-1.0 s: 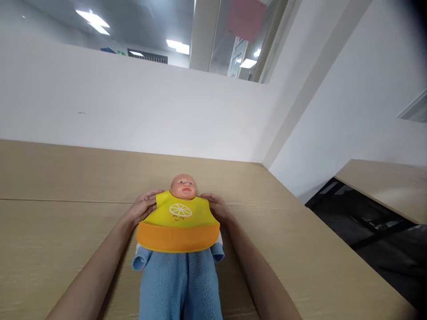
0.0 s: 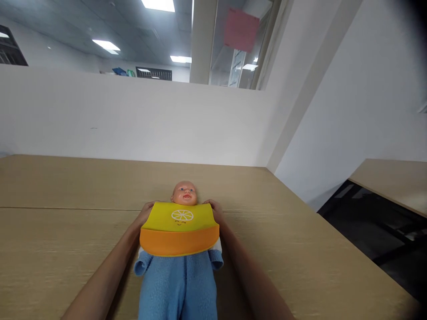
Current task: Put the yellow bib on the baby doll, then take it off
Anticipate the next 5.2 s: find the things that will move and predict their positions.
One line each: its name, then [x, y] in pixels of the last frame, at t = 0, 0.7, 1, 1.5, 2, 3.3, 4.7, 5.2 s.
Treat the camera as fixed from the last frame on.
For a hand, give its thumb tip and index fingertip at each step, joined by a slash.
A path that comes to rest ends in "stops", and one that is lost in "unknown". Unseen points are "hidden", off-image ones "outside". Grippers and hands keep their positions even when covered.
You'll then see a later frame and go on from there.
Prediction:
baby doll in blue overalls: [179, 262] [179, 262] [179, 262] [179, 262] [179, 262] [176, 288] [175, 286] [176, 284]
left hand: [165, 210]/[164, 210] [161, 221]/[159, 210] [155, 235]/[156, 227] [144, 268]/[146, 247] [146, 265]/[147, 249] outside outside outside
right hand: [204, 210]/[203, 209] [206, 213]/[202, 210] [212, 225]/[206, 221] [213, 259]/[214, 236] [213, 254]/[212, 237] outside outside outside

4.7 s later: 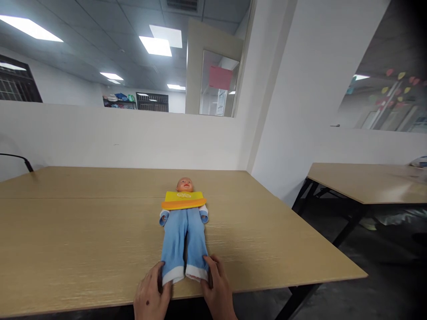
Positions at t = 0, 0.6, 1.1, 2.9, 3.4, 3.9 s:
baby doll in blue overalls: [184, 222] [185, 222] [185, 222] [185, 226] [186, 245] [187, 278]
yellow bib with orange pocket: [184, 200] [184, 200] [184, 200] [184, 206] [185, 218] [186, 240]
left hand: [166, 277]/[164, 263] [156, 271]/[159, 259] [157, 210]/[159, 210] [171, 186]/[178, 188] [170, 193]/[176, 195] [167, 206]/[171, 214]
right hand: [211, 280]/[203, 256] [214, 263]/[211, 247] [210, 207]/[209, 207] [195, 187]/[186, 189] unknown

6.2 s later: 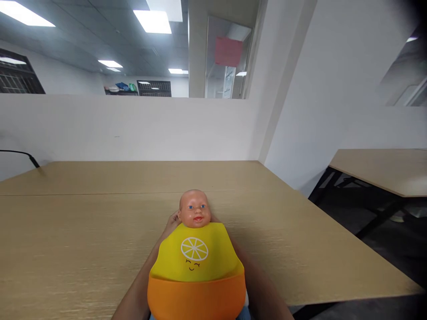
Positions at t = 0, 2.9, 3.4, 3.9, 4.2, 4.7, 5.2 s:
baby doll in blue overalls: [195, 222] [196, 271] [198, 279] stops
yellow bib with orange pocket: [195, 270] [195, 263] [197, 260] [197, 257] [197, 255] [193, 256] [219, 238]
left hand: [187, 210]/[187, 214] [186, 217]/[187, 212] [184, 216]/[181, 208] [176, 212]/[176, 210] [175, 217]/[174, 213] [170, 210]/[172, 212] unknown

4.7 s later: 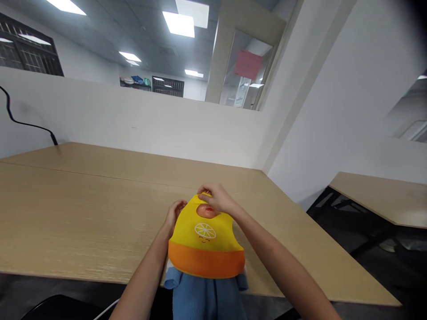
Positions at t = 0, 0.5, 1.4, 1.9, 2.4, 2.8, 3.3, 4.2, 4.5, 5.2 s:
yellow bib with orange pocket: [206, 241] [235, 226] [271, 204] [258, 228] stops
right hand: [200, 196]/[199, 197] [254, 177]/[255, 175] [291, 164]/[297, 164] [275, 207]/[279, 208] [284, 224]/[287, 218] [292, 235]/[291, 231] [291, 236]/[289, 233] [283, 230]/[279, 221] [281, 226]/[277, 218] [286, 232]/[286, 227]

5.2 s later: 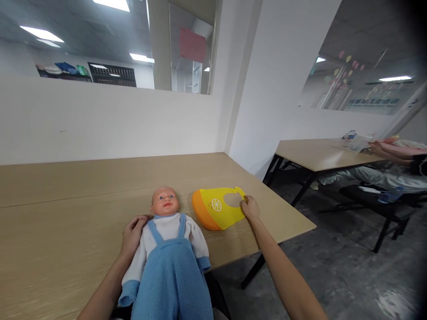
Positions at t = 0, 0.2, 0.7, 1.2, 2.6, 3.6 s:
left hand: [147, 217]/[149, 219] [144, 230]/[147, 225] [138, 286]/[143, 258] [133, 292]/[141, 269] [126, 293]/[137, 277] [128, 287]/[138, 272]
right hand: [244, 200]/[244, 196] [242, 206]/[242, 201] [235, 221]/[233, 214] [204, 263]/[198, 241] [209, 260]/[198, 251] [205, 256]/[197, 247]

